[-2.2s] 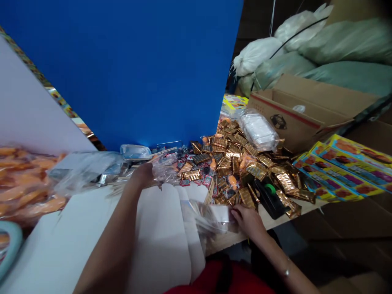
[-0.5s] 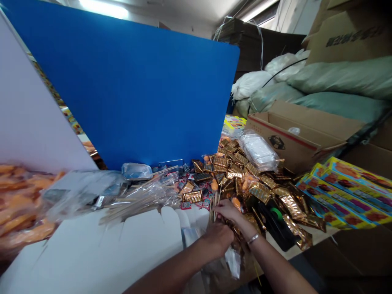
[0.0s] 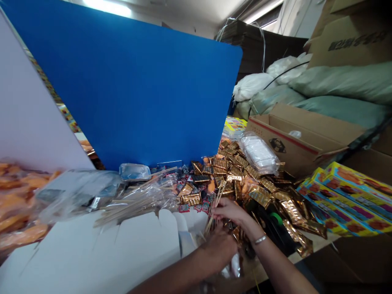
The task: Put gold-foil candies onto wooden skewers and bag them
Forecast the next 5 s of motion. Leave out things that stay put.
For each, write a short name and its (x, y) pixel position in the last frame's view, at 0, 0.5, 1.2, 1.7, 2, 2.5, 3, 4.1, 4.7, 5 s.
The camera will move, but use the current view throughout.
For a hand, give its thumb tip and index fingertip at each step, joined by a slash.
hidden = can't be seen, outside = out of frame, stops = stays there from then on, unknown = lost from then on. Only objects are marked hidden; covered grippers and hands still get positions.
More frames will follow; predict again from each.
bunch of wooden skewers: (215, 207) (271, 190) (245, 212) (220, 223) (224, 217) (223, 240) (230, 249) (232, 251) (223, 256) (220, 242)
clear plastic sleeve: (213, 263) (211, 254) (206, 236) (205, 235) (213, 230) (221, 244) (229, 252) (232, 253) (223, 259) (220, 246)
right hand: (212, 210)/(214, 209) (261, 188)/(258, 190) (238, 214)/(234, 212) (239, 212)/(239, 194) (237, 198)/(234, 203) (234, 209)/(231, 181) (239, 200)/(232, 195) (251, 219)/(241, 214) (241, 222)/(237, 211) (236, 210)/(234, 210)

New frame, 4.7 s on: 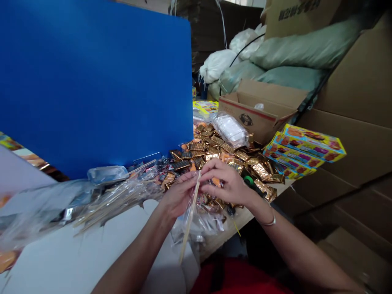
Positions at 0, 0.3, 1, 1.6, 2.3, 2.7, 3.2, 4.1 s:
bunch of wooden skewers: (190, 216) (188, 208) (147, 184) (129, 174) stops
clear plastic sleeve: (189, 218) (187, 210) (145, 186) (128, 177) stops
bunch of wooden skewers: hidden hidden hidden (191, 194) (203, 180) (229, 184) (231, 194) hidden
clear plastic sleeve: hidden hidden hidden hidden hidden (202, 222) (199, 221) (192, 218)
right hand: (202, 187)/(199, 179) (199, 179)/(198, 180) (192, 191)/(194, 192) (190, 194)/(192, 196) (207, 177)/(204, 178) (231, 179)/(229, 181) (227, 188)/(228, 194) unknown

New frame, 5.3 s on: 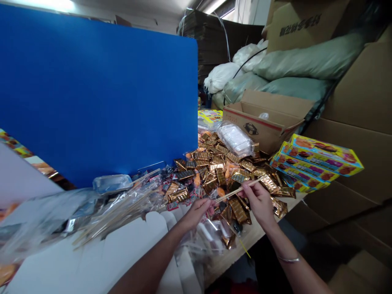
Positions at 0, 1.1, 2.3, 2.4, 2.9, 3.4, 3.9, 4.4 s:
bunch of wooden skewers: (238, 190) (214, 205) (208, 236) (206, 239) (199, 249) (202, 243) (200, 246) (196, 228)
clear plastic sleeve: (196, 227) (199, 222) (205, 239) (204, 241) (198, 251) (200, 245) (198, 248) (194, 231)
left hand: (212, 200)/(216, 211) (217, 206)/(217, 207) (209, 195)/(214, 192) (209, 195)/(215, 194) (213, 200)/(217, 209) (212, 198)/(216, 201) (215, 201)/(220, 208) (215, 202)/(216, 202)
right hand: (245, 185)/(243, 185) (217, 199)/(215, 203) (215, 191)/(213, 186) (216, 190)/(213, 189) (226, 178)/(226, 183) (213, 188)/(210, 186) (228, 181)/(229, 184) (218, 198)/(212, 198)

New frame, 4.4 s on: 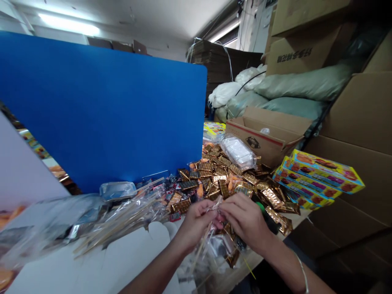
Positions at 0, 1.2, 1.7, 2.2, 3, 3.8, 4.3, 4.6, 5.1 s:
bunch of wooden skewers: (204, 237) (142, 195) (137, 194) (137, 194) (142, 190) stops
clear plastic sleeve: (203, 239) (141, 198) (136, 197) (136, 197) (141, 192) stops
bunch of wooden skewers: hidden (200, 217) (200, 217) (196, 215) (206, 210) (267, 224) (268, 229) (262, 227) (242, 220)
left hand: (223, 212)/(222, 213) (155, 192)/(154, 194) (143, 197)/(140, 192) (153, 190)/(153, 183) (207, 208)/(208, 200) (216, 234)/(216, 234) (217, 235)/(216, 238) (219, 227)/(218, 235) (221, 224)/(219, 234)
right hand: (225, 208)/(219, 208) (210, 228)/(209, 231) (197, 216)/(200, 218) (192, 216)/(194, 217) (206, 224)/(210, 232) (268, 219)/(271, 235) (259, 216)/(251, 224) (249, 221)/(244, 229) (229, 222)/(231, 224)

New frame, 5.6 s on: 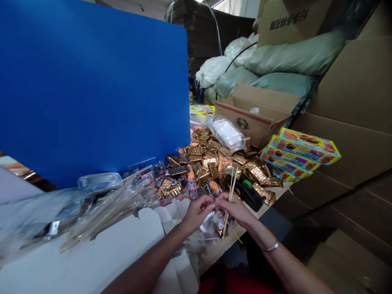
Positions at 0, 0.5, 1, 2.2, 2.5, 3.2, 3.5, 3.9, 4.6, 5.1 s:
bunch of wooden skewers: (230, 202) (253, 187) (241, 192) (235, 188) (231, 189) (228, 195) (239, 194) (233, 197) (222, 197) (239, 185)
clear plastic sleeve: (200, 227) (196, 223) (196, 222) (193, 221) (194, 221) (190, 223) (189, 220) (190, 225) (189, 226) (181, 221)
left hand: (214, 205)/(214, 207) (205, 195)/(204, 202) (206, 196)/(206, 203) (207, 195)/(205, 200) (210, 198)/(207, 201) (210, 200)/(204, 203) (206, 196)/(204, 201) (206, 203)/(205, 208) (207, 198)/(201, 211) (199, 190)/(199, 199)
right hand: (215, 200)/(219, 207) (239, 178)/(233, 184) (225, 185)/(219, 189) (222, 181)/(220, 187) (218, 182)/(217, 188) (216, 188)/(216, 193) (218, 190)/(218, 190) (212, 201)/(208, 200) (211, 196)/(212, 199) (236, 177)/(235, 178)

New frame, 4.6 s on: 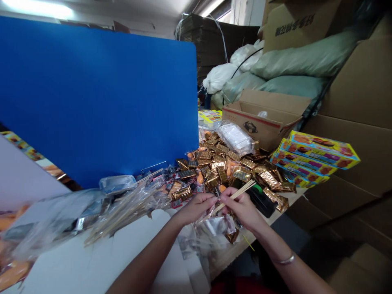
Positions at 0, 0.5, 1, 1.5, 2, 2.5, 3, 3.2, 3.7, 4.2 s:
bunch of wooden skewers: (233, 198) (250, 187) (226, 218) (236, 214) (235, 209) (271, 183) (273, 189) (249, 207) (276, 187) (260, 182)
clear plastic sleeve: (201, 225) (194, 220) (202, 225) (214, 225) (215, 219) (205, 211) (203, 220) (207, 224) (205, 226) (205, 228)
left hand: (218, 199)/(212, 212) (210, 191)/(211, 200) (216, 196)/(210, 211) (226, 213)/(226, 192) (225, 198)/(225, 197) (209, 184)/(218, 187) (216, 205)/(222, 196) (219, 212)/(225, 201) (212, 227)/(220, 205) (217, 228)/(223, 212)
right hand: (221, 197)/(222, 200) (246, 178)/(246, 180) (214, 207)/(217, 210) (226, 192)/(229, 201) (229, 186)/(229, 192) (267, 174)/(260, 175) (266, 172)/(253, 174) (238, 186)/(231, 193) (280, 170)/(275, 166) (253, 172)/(246, 168)

